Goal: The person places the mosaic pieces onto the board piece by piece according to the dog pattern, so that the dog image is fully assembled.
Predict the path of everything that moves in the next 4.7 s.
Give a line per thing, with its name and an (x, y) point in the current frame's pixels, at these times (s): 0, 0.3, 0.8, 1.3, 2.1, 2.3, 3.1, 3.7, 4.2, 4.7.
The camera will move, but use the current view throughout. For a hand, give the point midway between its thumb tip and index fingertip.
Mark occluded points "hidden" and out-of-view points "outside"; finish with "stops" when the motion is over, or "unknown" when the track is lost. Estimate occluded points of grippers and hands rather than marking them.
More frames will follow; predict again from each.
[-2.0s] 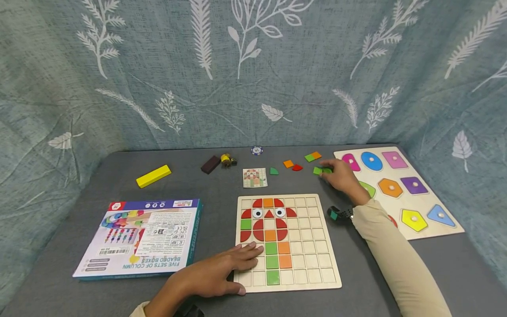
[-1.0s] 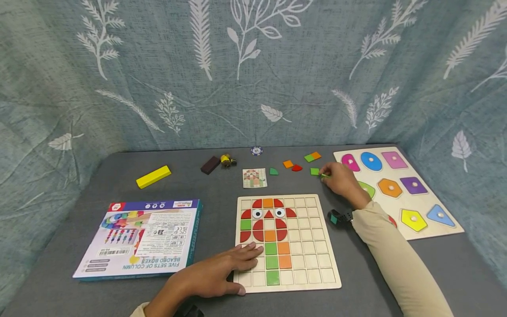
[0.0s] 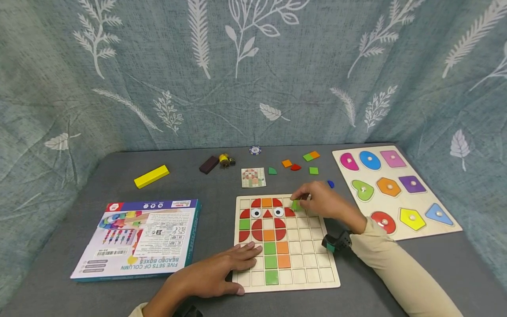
light green square tile: (295, 205) (292, 218) stops
red quarter-circle tile: (295, 167) (295, 167) (295, 167) (295, 167) (294, 167) (294, 167) (298, 178) (295, 202) (293, 229) (293, 232)
right hand: (284, 200) (280, 212) (278, 216) (283, 191) (284, 166) (284, 167) (286, 179) (282, 199) (281, 223) (283, 225)

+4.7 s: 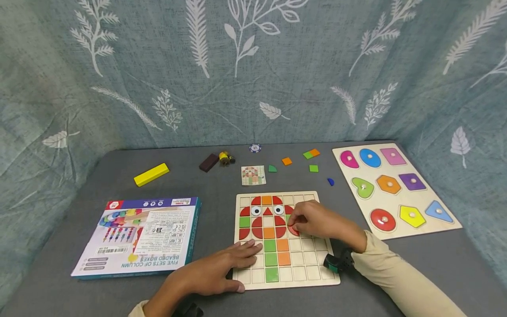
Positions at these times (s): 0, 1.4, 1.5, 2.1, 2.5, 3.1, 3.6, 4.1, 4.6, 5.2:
orange square tile: (287, 161) (287, 161) (287, 161) (289, 166) (294, 173) (292, 194) (293, 224) (295, 245) stops
right hand: (282, 224) (281, 167) (279, 165) (277, 165) (283, 172) (281, 190) (281, 218) (281, 236) (289, 192) (304, 158)

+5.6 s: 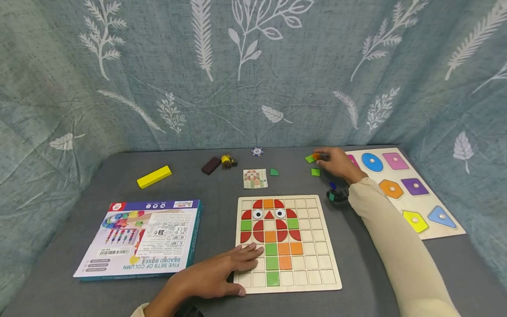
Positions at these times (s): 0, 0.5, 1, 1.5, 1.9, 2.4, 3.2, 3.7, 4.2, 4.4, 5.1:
orange square tile: (316, 157) (316, 159) (317, 162) (313, 168) (302, 186) (294, 216) (299, 258) stops
right hand: (304, 157) (304, 158) (305, 162) (301, 165) (291, 183) (281, 211) (286, 251) (284, 255) (285, 244) (284, 233) (281, 245)

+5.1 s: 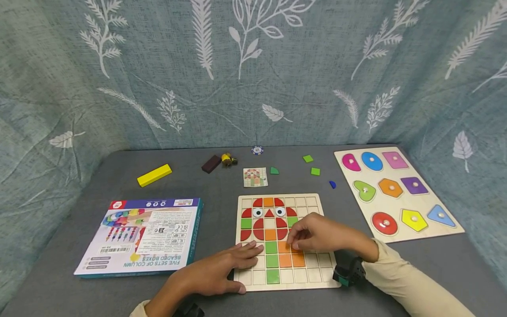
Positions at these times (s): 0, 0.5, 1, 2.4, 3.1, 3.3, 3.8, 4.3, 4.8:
teal quarter-circle tile: (274, 171) (274, 171) (274, 171) (275, 170) (288, 177) (292, 185) (301, 211) (307, 239) (306, 247)
right hand: (280, 243) (273, 204) (272, 177) (265, 169) (277, 173) (280, 182) (289, 206) (293, 233) (292, 241)

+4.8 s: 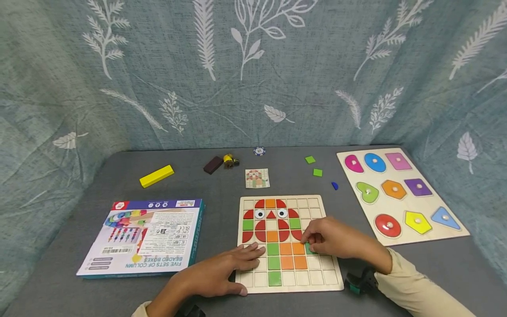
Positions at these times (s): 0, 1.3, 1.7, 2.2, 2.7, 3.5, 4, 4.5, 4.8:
light green square tile: (318, 173) (318, 173) (316, 173) (316, 172) (313, 177) (312, 207) (313, 230) (315, 254) (313, 261)
right hand: (295, 243) (305, 170) (305, 167) (304, 169) (299, 178) (299, 201) (301, 224) (299, 248) (299, 255)

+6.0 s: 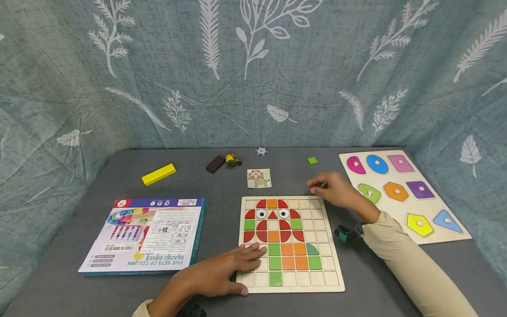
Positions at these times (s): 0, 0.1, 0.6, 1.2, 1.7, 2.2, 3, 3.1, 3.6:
light green square tile: (312, 160) (312, 160) (312, 161) (313, 168) (318, 179) (314, 196) (318, 250) (318, 255) (319, 278)
right hand: (298, 186) (300, 181) (300, 163) (300, 167) (305, 176) (302, 192) (305, 242) (304, 249) (303, 269)

